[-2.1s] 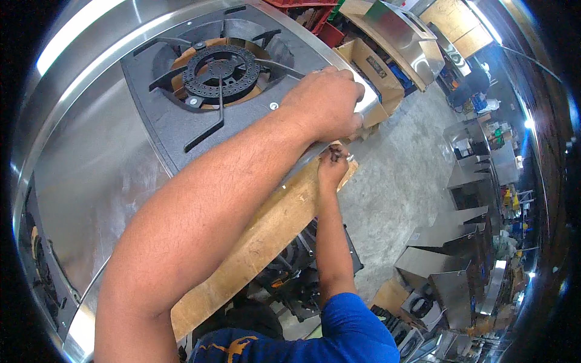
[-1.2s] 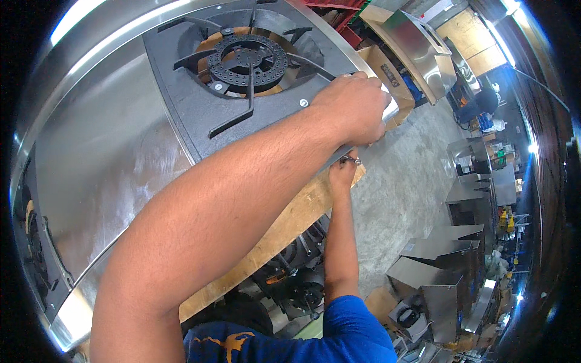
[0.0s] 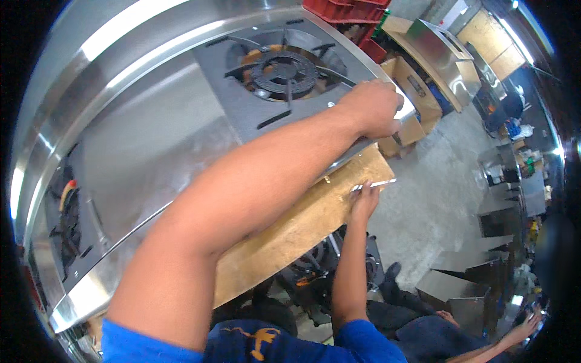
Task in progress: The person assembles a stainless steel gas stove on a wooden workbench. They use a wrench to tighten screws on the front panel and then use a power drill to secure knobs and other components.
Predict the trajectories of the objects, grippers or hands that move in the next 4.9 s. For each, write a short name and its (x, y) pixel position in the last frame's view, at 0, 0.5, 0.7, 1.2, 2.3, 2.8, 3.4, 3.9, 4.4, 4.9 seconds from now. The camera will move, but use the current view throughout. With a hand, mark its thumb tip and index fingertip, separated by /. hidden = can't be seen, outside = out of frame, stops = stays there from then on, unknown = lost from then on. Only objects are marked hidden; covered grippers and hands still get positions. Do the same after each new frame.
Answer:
small steel wrench: (374, 184) (265, 309) (199, 341) (125, 362) (74, 342) (73, 343) hidden (71, 341) stops
left hand: (388, 123)/(388, 105) (256, 325)/(251, 305) (192, 356)/(187, 343) (114, 359)/(116, 356) unknown
right hand: (368, 181)/(362, 182) (262, 313)/(263, 305) (209, 345)/(213, 339) outside/(130, 361) unknown

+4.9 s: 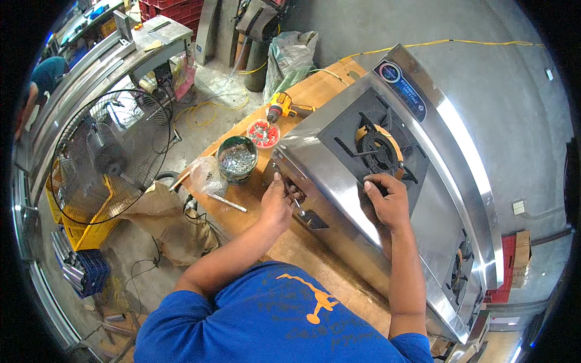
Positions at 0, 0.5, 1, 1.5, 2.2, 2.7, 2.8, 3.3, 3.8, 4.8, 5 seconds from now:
small steel wrench: (290, 191) (274, 181) (289, 192) (288, 191) (288, 191) (277, 171) (276, 169) (291, 191) (278, 170) (285, 184) (276, 175)
left hand: (277, 173)/(288, 180) (271, 177)/(275, 184) (277, 176)/(285, 182) (279, 172)/(288, 178) (278, 173)/(292, 174) (279, 170)/(285, 183) (278, 169)/(279, 182) (278, 174)/(292, 183) (279, 169)/(284, 183) (280, 172)/(291, 181) (278, 173)/(283, 183)
right hand: (367, 184)/(367, 180) (368, 190)/(368, 185) (368, 185)/(368, 179) (368, 183)/(368, 179) (372, 187)/(371, 181) (372, 184)/(371, 179) (372, 187)/(372, 181) (375, 190)/(374, 183) (375, 189)/(374, 183) (374, 191)/(373, 185) (374, 196)/(373, 189)

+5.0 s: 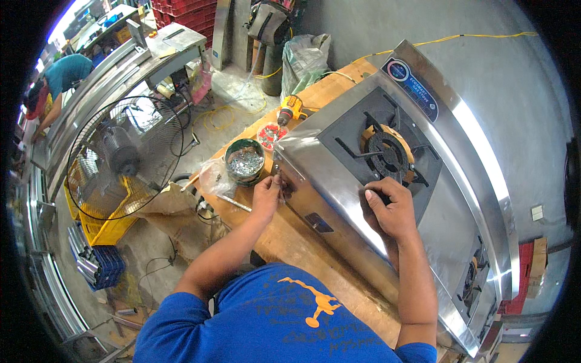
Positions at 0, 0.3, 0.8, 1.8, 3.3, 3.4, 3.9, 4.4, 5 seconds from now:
small steel wrench: (277, 176) (276, 179) (276, 171) (276, 173) (275, 180) (275, 177) (277, 174) (300, 202) (278, 176)
left hand: (278, 174)/(284, 184) (283, 183)/(273, 184) (279, 176)/(275, 176) (282, 176)/(282, 168) (283, 182)/(284, 180) (283, 180)/(283, 179) (287, 180)/(288, 169) (297, 200)/(304, 193) (278, 173)/(276, 165)
right hand: (369, 195)/(369, 189) (374, 194)/(373, 188) (383, 188)/(382, 181) (387, 184)/(385, 177) (392, 185)/(390, 179) (393, 184)/(391, 180) (392, 184)/(390, 179) (390, 185)/(388, 179) (385, 184)/(385, 179)

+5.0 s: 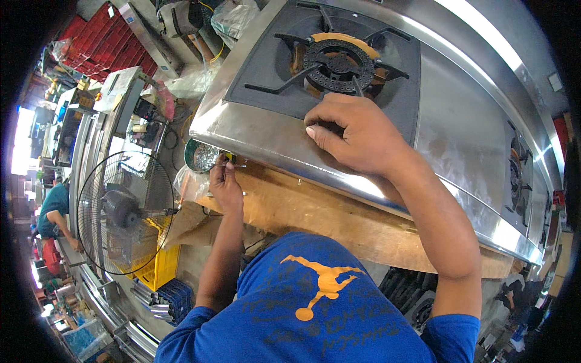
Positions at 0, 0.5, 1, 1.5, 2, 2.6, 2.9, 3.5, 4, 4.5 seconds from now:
small steel wrench: (232, 165) (233, 164) (230, 167) (234, 162) (267, 177) (224, 170) (228, 166) (267, 185) (221, 175) (229, 171)
left hand: (229, 163)/(225, 155) (234, 160)/(232, 158) (227, 163)/(226, 162) (233, 163)/(231, 159) (270, 184)/(270, 176) (225, 169)/(222, 165) (235, 173)/(233, 165) (270, 192)/(268, 184) (225, 173)/(223, 170) (237, 175)/(227, 163)
right hand: (314, 132)/(314, 123) (318, 130)/(318, 121) (319, 129)/(319, 121) (321, 129)/(321, 122) (314, 138)/(313, 127) (306, 139)/(306, 129) (307, 139)/(307, 129) (303, 145)/(305, 137) (300, 147)/(300, 139) (300, 146)/(299, 138)

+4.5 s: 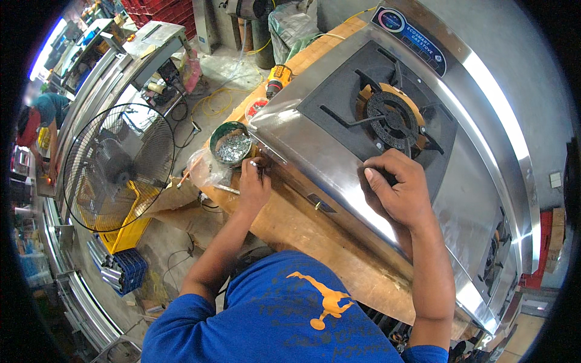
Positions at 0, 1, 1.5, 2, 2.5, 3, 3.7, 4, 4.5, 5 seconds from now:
small steel wrench: (258, 166) (260, 162) (261, 162) (284, 186) (275, 180) (276, 187) (291, 184) (290, 184) (274, 174) (274, 174)
left hand: (264, 173)/(259, 159) (260, 169)/(252, 150) (264, 166)/(259, 161) (278, 192)/(279, 179) (274, 194)/(271, 185) (281, 181)/(280, 178) (289, 173)/(285, 170) (290, 178)/(290, 174) (270, 163)/(277, 162) (272, 161)/(278, 163)
right hand: (370, 175)/(369, 167) (373, 173)/(372, 168) (375, 171)/(374, 167) (372, 173)/(371, 167) (373, 171)/(373, 166) (377, 170)/(376, 164) (382, 162)/(383, 157) stops

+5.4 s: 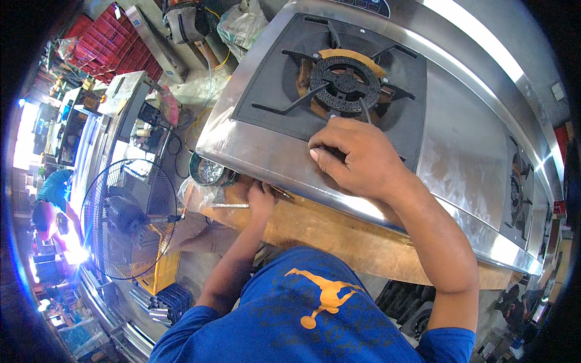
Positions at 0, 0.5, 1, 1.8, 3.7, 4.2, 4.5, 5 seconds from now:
small steel wrench: (276, 191) (270, 187) (275, 189) (249, 184) (277, 188) (250, 181) (249, 181) (277, 190)
left hand: (265, 181)/(267, 183) (257, 176)/(264, 181) (261, 175)/(268, 182) (244, 174)/(247, 174) (266, 180)/(244, 176) (244, 170)/(249, 170) (245, 171)/(249, 169) (264, 180)/(249, 172)

